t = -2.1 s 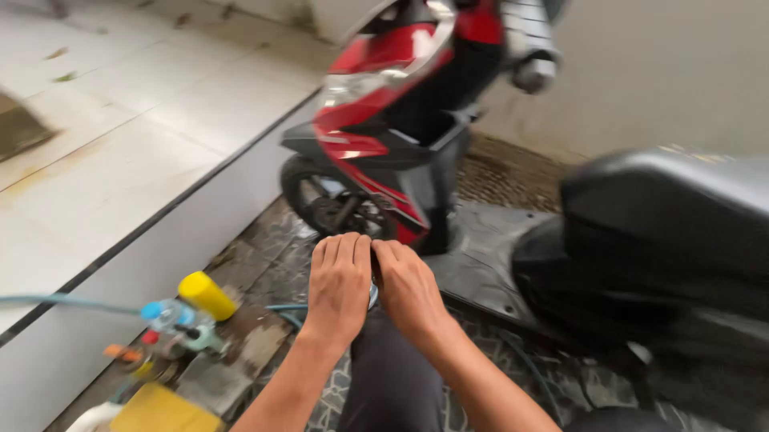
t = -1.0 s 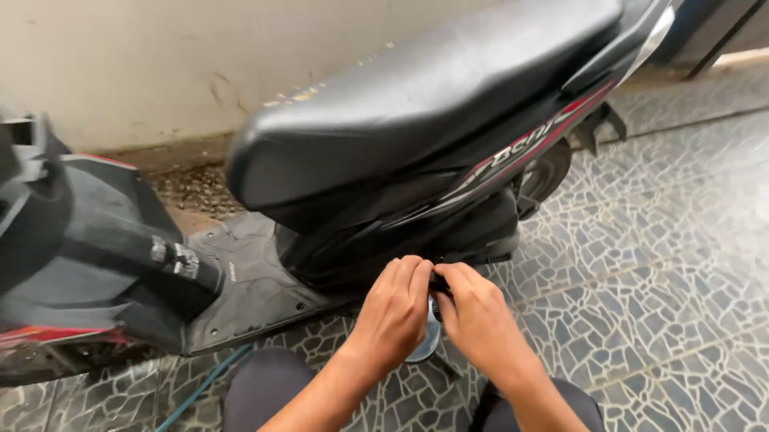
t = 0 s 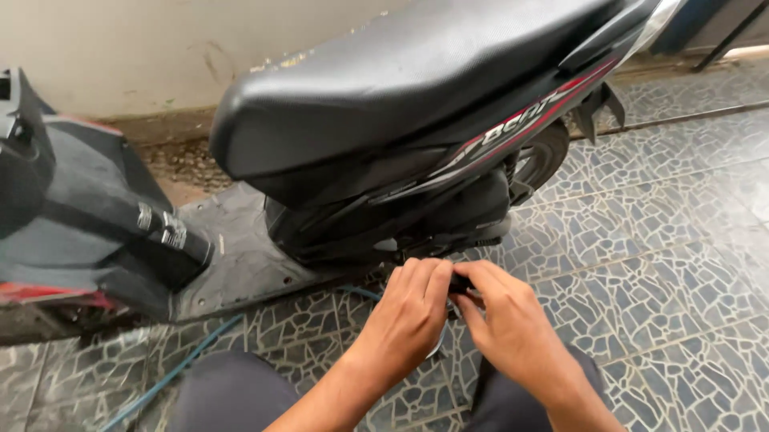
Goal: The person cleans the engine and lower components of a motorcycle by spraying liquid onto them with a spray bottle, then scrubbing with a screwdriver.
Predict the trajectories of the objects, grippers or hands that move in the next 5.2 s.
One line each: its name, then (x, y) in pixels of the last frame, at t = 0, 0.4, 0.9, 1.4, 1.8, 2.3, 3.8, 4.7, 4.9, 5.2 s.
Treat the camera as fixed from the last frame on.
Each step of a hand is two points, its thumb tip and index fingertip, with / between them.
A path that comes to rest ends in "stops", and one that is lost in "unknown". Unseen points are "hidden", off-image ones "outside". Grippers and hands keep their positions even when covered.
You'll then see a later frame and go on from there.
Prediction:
clear spray bottle with blue and black trigger head: (448, 310) (443, 309) (440, 295) (463, 267) (475, 287) (480, 308) (517, 306) (505, 313) (510, 315) (514, 318)
left hand: (445, 298)/(451, 260) (437, 300)/(437, 261) (430, 297)/(432, 261) (451, 267)/(449, 245) (469, 296)/(480, 259) (487, 309)/(491, 268) (536, 310)/(525, 274) (515, 291)/(517, 272) (520, 287)/(525, 278) (527, 292)/(533, 281)
right hand: (464, 304)/(455, 271) (455, 305)/(441, 273) (447, 301)/(435, 271) (474, 280)/(460, 245) (484, 305)/(478, 263) (491, 308)/(496, 269) unknown

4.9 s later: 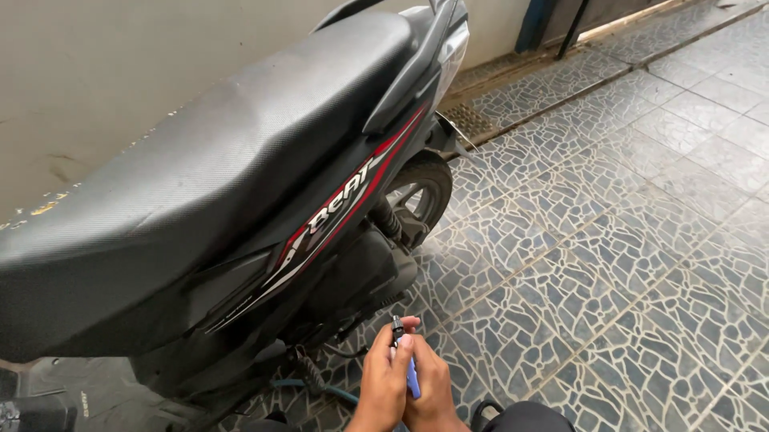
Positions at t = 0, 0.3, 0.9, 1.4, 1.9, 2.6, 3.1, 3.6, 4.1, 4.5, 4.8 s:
clear spray bottle with blue and black trigger head: (411, 373) (414, 377) (419, 380) (418, 383) (420, 384) (421, 386) (424, 387) stops
left hand: (408, 342)/(416, 324) (414, 346)/(422, 326) (418, 349)/(426, 330) (418, 352)/(424, 331) (420, 353)/(424, 331) (423, 354)/(427, 332) (424, 355)/(427, 333) (425, 354)/(430, 335) stops
right hand: (396, 359)/(396, 343) (397, 362)/(400, 346) (401, 367)/(401, 349) (398, 366)/(400, 345) (398, 365)/(401, 348) (402, 367)/(405, 356) (403, 369)/(409, 344) (405, 366)/(410, 352) (409, 372)/(410, 361) (408, 370)/(410, 356) (408, 370)/(411, 354)

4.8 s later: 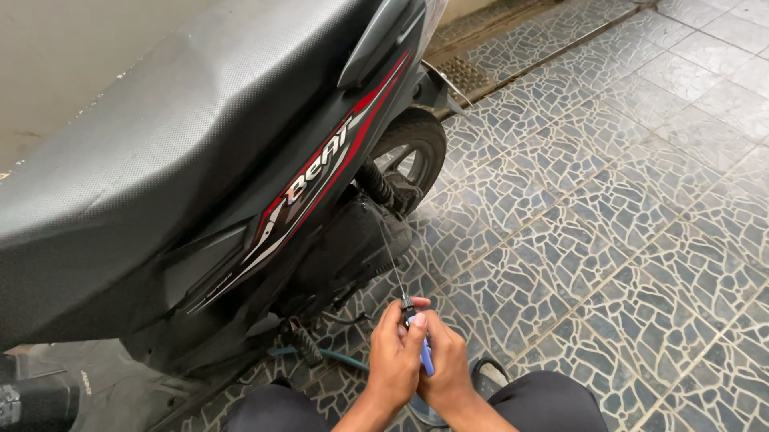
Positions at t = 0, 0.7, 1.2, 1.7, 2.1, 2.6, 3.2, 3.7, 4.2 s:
clear spray bottle with blue and black trigger head: (425, 354) (428, 358) (428, 358) (426, 359) (413, 356) (415, 360) (413, 365) (406, 368) (409, 355)
left hand: (421, 321)/(426, 306) (426, 325)/(430, 306) (427, 326)/(430, 303) (424, 323)/(430, 304) (398, 308)/(421, 321) (397, 308)/(417, 325) (402, 311)/(419, 332) (398, 314)/(415, 339) (391, 302)/(419, 308)
right hand: (404, 338)/(407, 323) (406, 339)/(409, 313) (406, 344)/(411, 307) (408, 341)/(404, 318) (400, 357)/(405, 308) (397, 363)/(401, 316) (396, 374)/(412, 319) (392, 357)/(398, 325) (391, 362)/(398, 326)

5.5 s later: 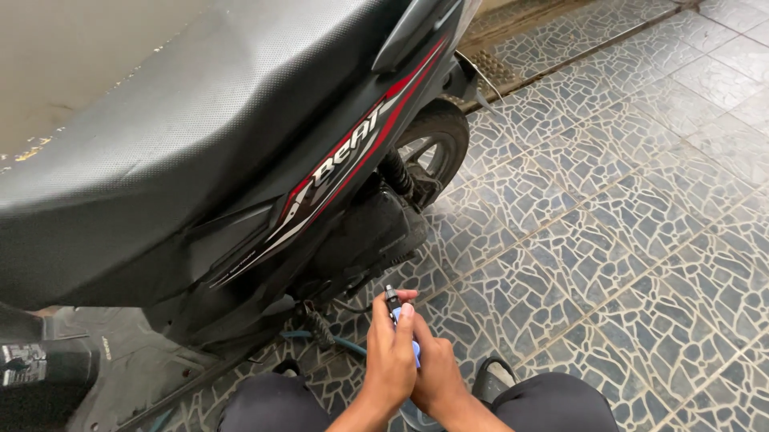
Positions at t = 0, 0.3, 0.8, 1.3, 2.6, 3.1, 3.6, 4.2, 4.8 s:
clear spray bottle with blue and black trigger head: (413, 348) (414, 348) (414, 350) (410, 353) (410, 355) (416, 354) (428, 355) (441, 358) (447, 362)
left hand: (406, 311)/(413, 297) (405, 312)/(413, 298) (403, 313)/(410, 302) (397, 314)/(407, 306) (395, 317)/(405, 309) (402, 316)/(412, 309) (417, 317)/(424, 312) (434, 320)/(440, 314) (437, 322)/(436, 306)
right hand: (402, 352)/(398, 324) (402, 354)/(398, 321) (402, 356)/(397, 323) (401, 360)/(396, 324) (402, 363)/(399, 326) (407, 364)/(403, 320) (418, 367)/(413, 321) (429, 368)/(429, 332) (428, 353)/(425, 322)

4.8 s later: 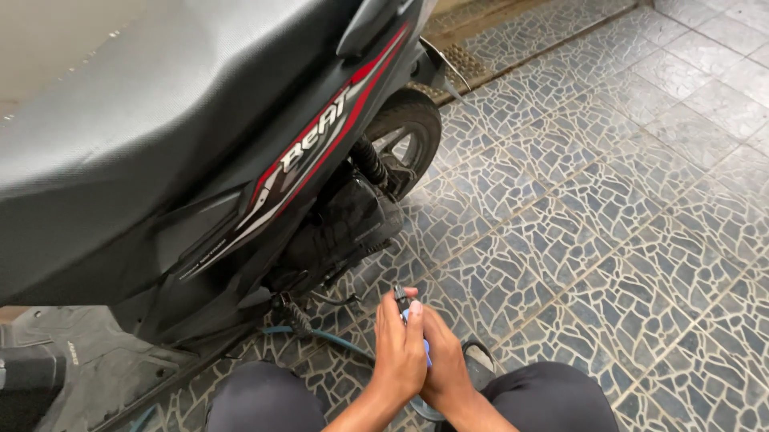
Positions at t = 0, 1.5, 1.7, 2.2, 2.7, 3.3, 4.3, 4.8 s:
clear spray bottle with blue and black trigger head: (425, 348) (439, 349) (444, 346) (441, 342) stops
left hand: (415, 308)/(413, 294) (429, 311)/(432, 304) (436, 307)/(437, 299) (433, 305)/(437, 292) (433, 303)/(436, 291) (431, 303)/(435, 291) stops
right hand: (407, 340)/(402, 310) (421, 346)/(420, 322) (426, 337)/(425, 314) (423, 331)/(422, 312) (423, 330)/(422, 319) (422, 329)/(420, 316) (421, 330)/(420, 298) (422, 329)/(423, 319)

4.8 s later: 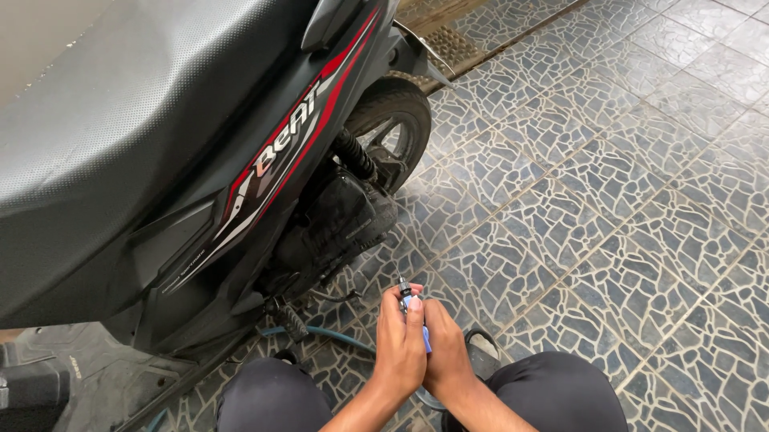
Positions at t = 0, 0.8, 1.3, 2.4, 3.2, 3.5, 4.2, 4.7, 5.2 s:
clear spray bottle with blue and black trigger head: (424, 338) (426, 339) (426, 340) (422, 328) (411, 308) (408, 315) (405, 321) (414, 329) (414, 330)
left hand: (414, 303)/(418, 291) (415, 304)/(417, 292) (415, 304)/(415, 292) (393, 299)/(415, 321) (386, 301)/(399, 265) (423, 349)/(390, 263) (423, 322)/(406, 274) (435, 331)/(412, 284) (435, 326)/(412, 284)
right hand: (411, 327)/(411, 317) (410, 327)/(412, 321) (406, 330)/(404, 297) (399, 304)/(405, 287) (393, 278)/(392, 267) (396, 269)/(395, 262) (382, 283)/(385, 258) (391, 265)/(390, 263) (387, 262)/(395, 269)

